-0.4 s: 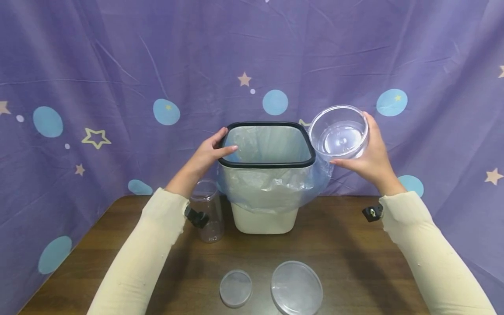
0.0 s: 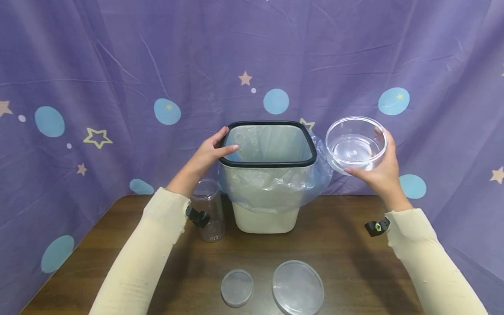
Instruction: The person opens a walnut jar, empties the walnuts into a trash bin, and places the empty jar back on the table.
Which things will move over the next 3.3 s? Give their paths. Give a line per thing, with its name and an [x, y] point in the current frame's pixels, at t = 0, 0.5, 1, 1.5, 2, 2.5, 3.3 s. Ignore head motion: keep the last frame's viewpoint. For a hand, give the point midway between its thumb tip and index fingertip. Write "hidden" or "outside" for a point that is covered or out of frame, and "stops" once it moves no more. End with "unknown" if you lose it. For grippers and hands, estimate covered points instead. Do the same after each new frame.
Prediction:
wide clear plastic jar: [355, 145] [354, 170] [346, 197] [345, 218] [343, 234] [343, 251] [339, 257]
right hand: [356, 150] [356, 174] [347, 198] [347, 218] [346, 229] [346, 242] [347, 250]

